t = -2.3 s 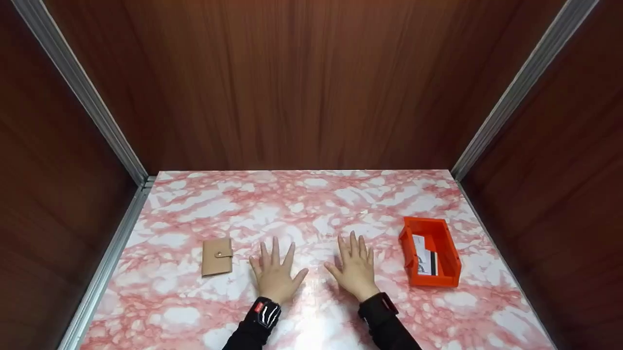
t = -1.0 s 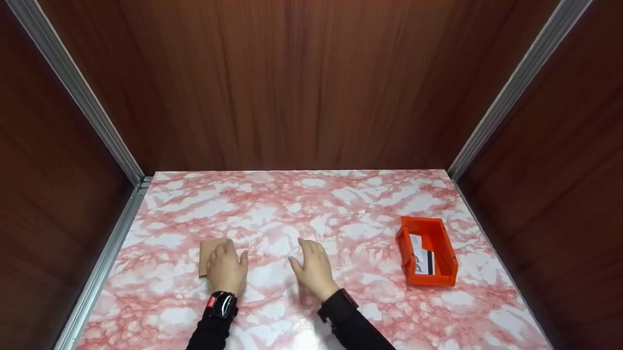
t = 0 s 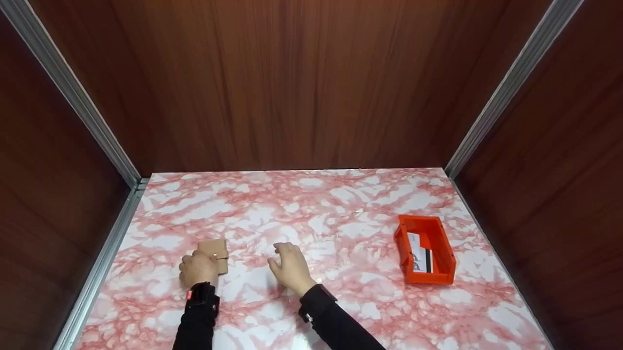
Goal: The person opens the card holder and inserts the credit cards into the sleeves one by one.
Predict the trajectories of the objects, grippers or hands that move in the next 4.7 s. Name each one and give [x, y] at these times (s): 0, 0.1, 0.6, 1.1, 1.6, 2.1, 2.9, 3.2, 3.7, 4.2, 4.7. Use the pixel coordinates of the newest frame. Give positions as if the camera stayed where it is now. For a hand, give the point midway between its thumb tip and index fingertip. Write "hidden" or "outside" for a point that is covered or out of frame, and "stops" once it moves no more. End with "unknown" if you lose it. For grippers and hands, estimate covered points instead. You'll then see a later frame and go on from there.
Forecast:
tan leather card holder: [213, 257] [213, 257] [213, 257] [216, 259] [233, 264] [251, 266] [288, 260] [303, 259] [313, 259] stops
left hand: [211, 254] [211, 255] [209, 255] [211, 258] [226, 260] [245, 262] [283, 255] [297, 254] [309, 254] stops
right hand: [277, 249] [276, 249] [275, 251] [267, 254] [266, 254] [271, 252] [305, 248] [320, 247] [332, 249] stops

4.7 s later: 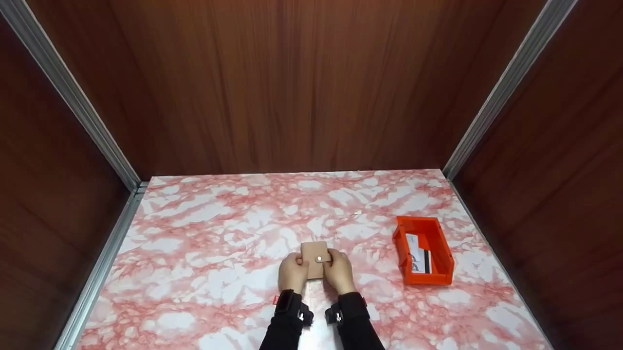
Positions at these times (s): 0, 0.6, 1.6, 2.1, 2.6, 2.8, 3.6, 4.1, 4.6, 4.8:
right hand: [331, 252] [331, 253] [326, 257] [325, 256] [326, 256] [327, 256] [328, 254] [334, 249] [341, 247] [345, 249]

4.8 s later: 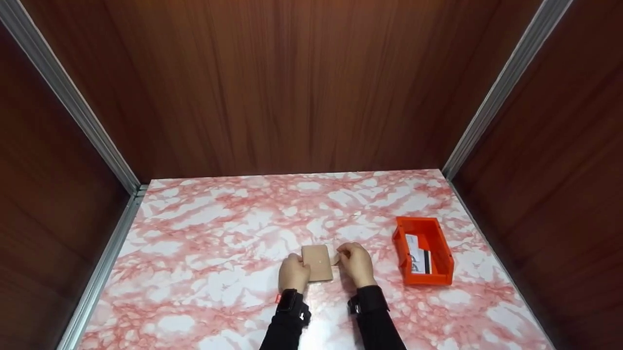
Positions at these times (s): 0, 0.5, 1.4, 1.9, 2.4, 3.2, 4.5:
left hand: [309, 260] [309, 260] [309, 260] [314, 255] [331, 260] [334, 266] [323, 258]

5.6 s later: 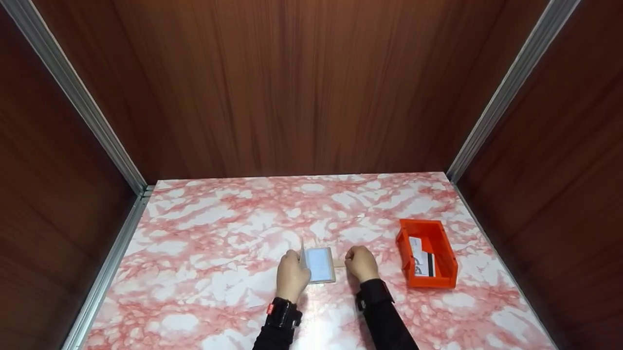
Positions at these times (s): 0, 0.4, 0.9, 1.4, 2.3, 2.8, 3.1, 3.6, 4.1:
left hand: [306, 263] [300, 260] [292, 270] [288, 271] stops
right hand: [353, 257] [353, 257] [354, 257] [354, 257] [354, 258] [354, 257] [354, 257] [359, 250] [374, 242]

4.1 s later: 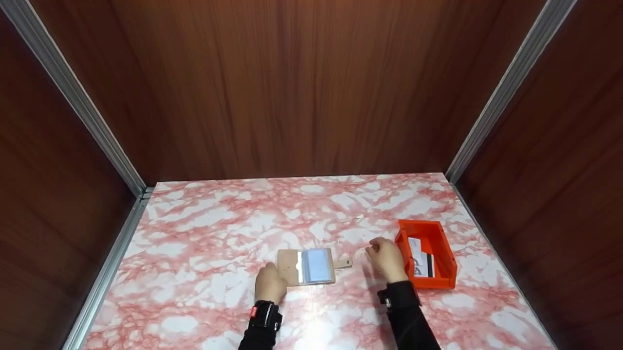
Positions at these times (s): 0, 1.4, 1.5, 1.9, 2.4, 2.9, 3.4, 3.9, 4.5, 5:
right hand: [374, 243] [421, 234] [422, 236] [424, 239] [424, 248] stops

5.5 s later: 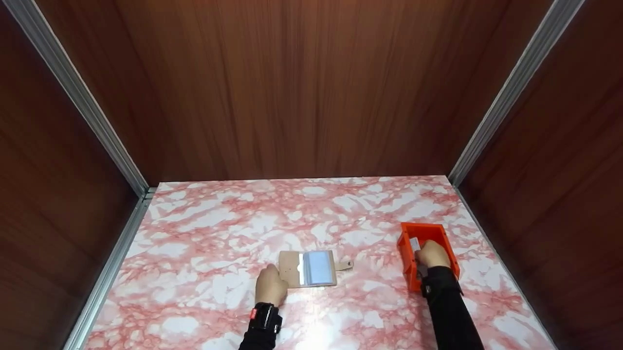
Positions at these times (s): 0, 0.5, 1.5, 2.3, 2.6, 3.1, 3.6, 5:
pale gray printed credit card: [418, 255] [418, 254] [424, 244] [427, 233] [421, 231] [405, 230] [382, 236] [341, 247]
left hand: [284, 276] [284, 276] [284, 276] [284, 276] [284, 276] [285, 277] [285, 277] [302, 254]
right hand: [425, 252] [425, 250] [438, 243] [441, 231] [436, 227] [419, 225] [395, 233] [355, 243]

